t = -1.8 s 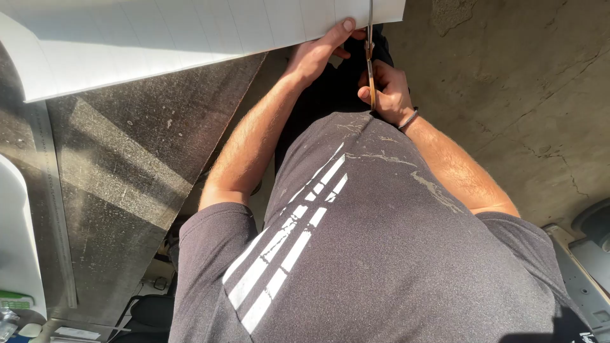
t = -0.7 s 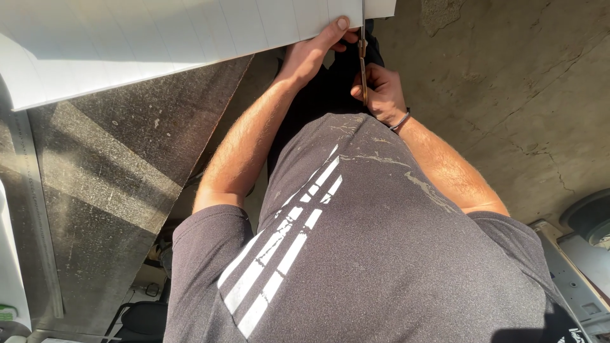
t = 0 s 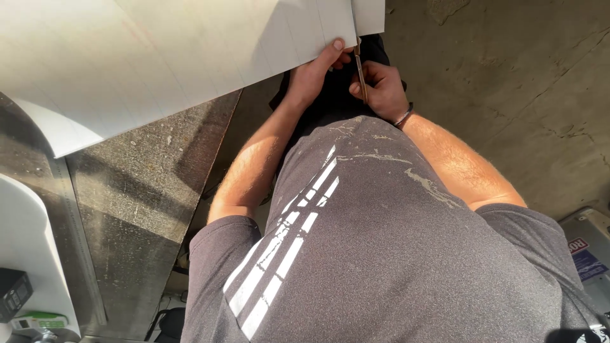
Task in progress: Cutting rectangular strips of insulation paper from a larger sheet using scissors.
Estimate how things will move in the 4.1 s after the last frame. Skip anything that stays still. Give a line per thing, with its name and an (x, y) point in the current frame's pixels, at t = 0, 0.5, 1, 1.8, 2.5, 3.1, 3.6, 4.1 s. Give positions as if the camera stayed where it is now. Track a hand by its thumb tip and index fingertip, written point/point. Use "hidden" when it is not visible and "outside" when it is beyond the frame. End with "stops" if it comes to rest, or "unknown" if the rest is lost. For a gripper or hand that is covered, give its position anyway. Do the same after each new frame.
metal scissors with brass handles: (358, 57) (362, 64) (365, 69) (370, 73) (367, 43) (367, 44) (358, 45) (343, 37)
lined white insulation paper sheet: (181, 55) (178, 50) (177, 49) (183, 48) (188, 52) (189, 49) (191, 65) (161, 76)
left hand: (338, 45)/(346, 52) (341, 45)/(350, 54) (342, 57)/(353, 62) (349, 63)/(354, 77) (347, 81)/(353, 98) (347, 81)/(351, 98) (351, 110)/(359, 116) outside
right hand: (349, 87)/(356, 87) (351, 87)/(360, 88) (353, 80)/(353, 72) (350, 73)/(364, 84) (363, 62)/(358, 68) (360, 64)/(360, 73) (350, 70)/(360, 79) (340, 88)/(340, 79)

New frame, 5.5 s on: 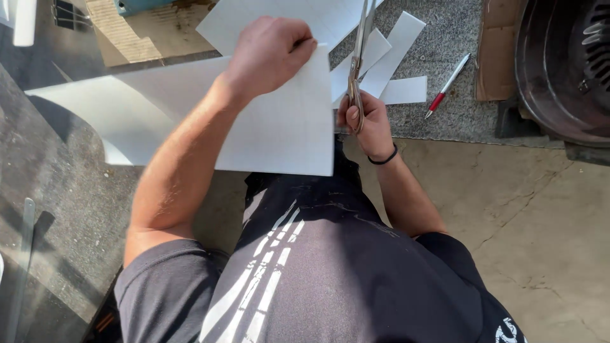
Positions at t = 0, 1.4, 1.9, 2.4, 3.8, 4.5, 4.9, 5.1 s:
metal scissors with brass handles: (356, 67) (257, 171) (241, 177) (238, 173) (228, 170) (237, 170) stops
lined white insulation paper sheet: (195, 116) (93, 115) (101, 119) (64, 134) (101, 129) stops
left hand: (306, 43)/(300, 49) (182, 158)/(204, 179) (210, 159)/(225, 164) (197, 141)/(219, 152) (216, 150)/(228, 156) (221, 151)/(230, 157) stops
right hand: (349, 106)/(341, 106) (229, 200)/(243, 191) (231, 201)/(236, 202) (229, 201)/(238, 201) (211, 197)/(228, 198) (219, 196)/(233, 194) stops

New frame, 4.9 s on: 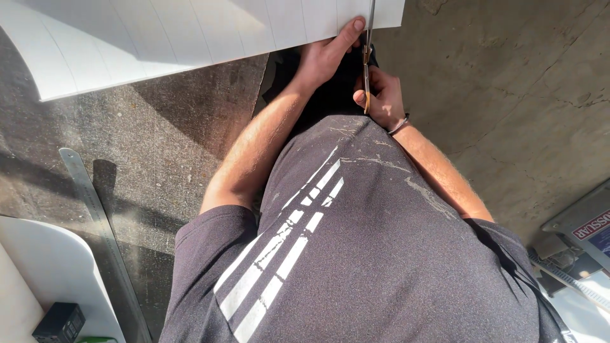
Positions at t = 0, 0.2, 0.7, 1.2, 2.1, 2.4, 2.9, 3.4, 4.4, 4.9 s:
metal scissors with brass handles: (367, 54) (366, 54) (366, 52) (364, 53) (366, 68) (366, 69) (360, 74) (362, 82) (370, 53) (369, 50)
lined white insulation paper sheet: (195, 31) (190, 35) (180, 36) (190, 31) (200, 22) (214, 19) (241, 16) (256, 16) (239, 29) (257, 30)
left hand: (359, 26)/(361, 31) (358, 25)/(362, 30) (357, 25)/(360, 35) (355, 29)/(359, 37) (359, 50)/(357, 67) (358, 50)/(356, 70) (355, 53)/(356, 66) (356, 64)/(358, 72) (349, 83)/(357, 96) (353, 81)/(350, 112)
right hand: (354, 93)/(360, 91) (352, 93)/(359, 90) (353, 94)/(357, 90) (348, 94)/(359, 93) (355, 87)/(351, 77) (356, 90)/(351, 79) (350, 92)/(348, 80) (351, 84)/(353, 81) (364, 71)/(367, 84) (361, 71)/(369, 84)

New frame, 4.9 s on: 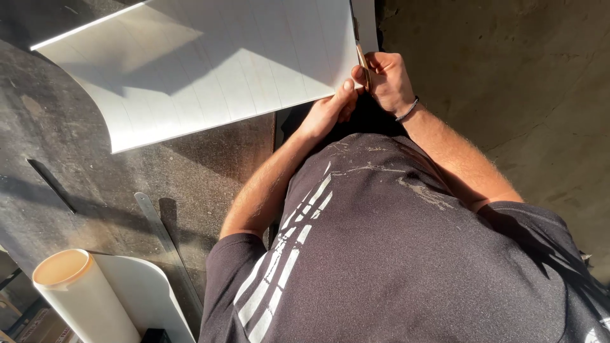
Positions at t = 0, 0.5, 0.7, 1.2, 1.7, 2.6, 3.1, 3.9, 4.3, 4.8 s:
metal scissors with brass handles: (360, 51) (351, 36) (366, 8) outside outside outside outside (414, 32) outside outside
lined white insulation paper sheet: (214, 59) (175, 57) (216, 42) outside outside outside hidden hidden outside outside
left hand: (347, 83)/(354, 113) outside outside outside outside outside (401, 25)/outside outside outside outside
right hand: (354, 73)/(367, 84) (345, 80)/(357, 83) (359, 58)/(353, 48) outside outside outside (362, 29)/(365, 21) (401, 79)/(385, 71) (399, 29)/(393, 46) outside

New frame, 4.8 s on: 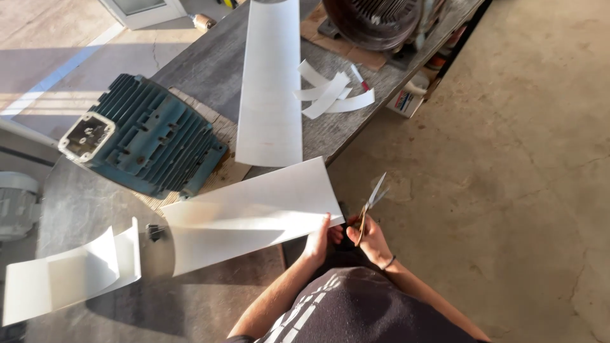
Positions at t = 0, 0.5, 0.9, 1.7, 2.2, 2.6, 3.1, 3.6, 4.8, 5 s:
metal scissors with brass handles: (367, 207) (358, 204) (361, 200) (356, 195) (355, 217) (337, 224) stops
lined white insulation paper sheet: (253, 213) (251, 211) (257, 205) (242, 220) (221, 227) (231, 203) (220, 216) stops
left hand: (326, 214)/(341, 227) (337, 220)/(344, 234) (337, 216)/(346, 230) (320, 211)/(338, 222) (312, 207)/(328, 217) (316, 216)/(329, 227) (318, 215)/(330, 220) (318, 213)/(331, 221) (315, 213)/(325, 228) (316, 213)/(327, 228)
right hand: (345, 230)/(349, 224) (342, 226)/(347, 233) (346, 221)/(350, 226) (342, 213)/(348, 219) (354, 247)/(353, 241) (336, 249)/(344, 249) (338, 253)/(343, 250) (334, 250)/(341, 249) (341, 257)/(348, 254) (341, 257)/(348, 255)

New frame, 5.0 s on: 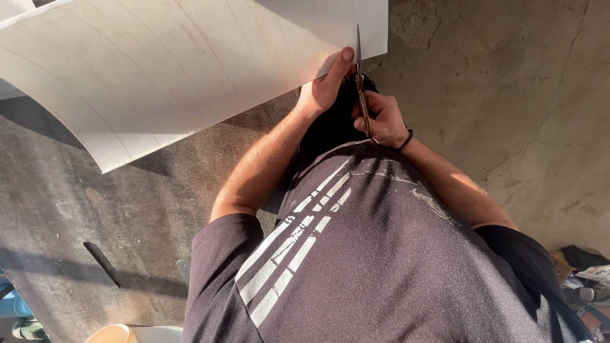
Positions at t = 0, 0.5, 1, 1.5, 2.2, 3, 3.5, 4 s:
metal scissors with brass handles: (359, 78) (360, 76) (359, 75) (360, 74) (357, 75) (360, 77) (360, 88) (344, 70)
lined white insulation paper sheet: (186, 62) (187, 62) (191, 62) (214, 61) (216, 63) (222, 75) (225, 70) (217, 68)
left hand: (346, 52)/(349, 76) (346, 51)/(350, 75) (345, 52)/(353, 70) (350, 64)/(352, 90) (346, 70)/(351, 96) (355, 87)/(359, 113) (347, 91)/(349, 124) outside
right hand: (353, 123)/(359, 118) (355, 123)/(359, 118) (352, 119)/(358, 117) (356, 115)/(354, 112) (353, 112)/(352, 107) (347, 103)/(356, 112) (343, 101)/(353, 112) (344, 110)/(351, 114)

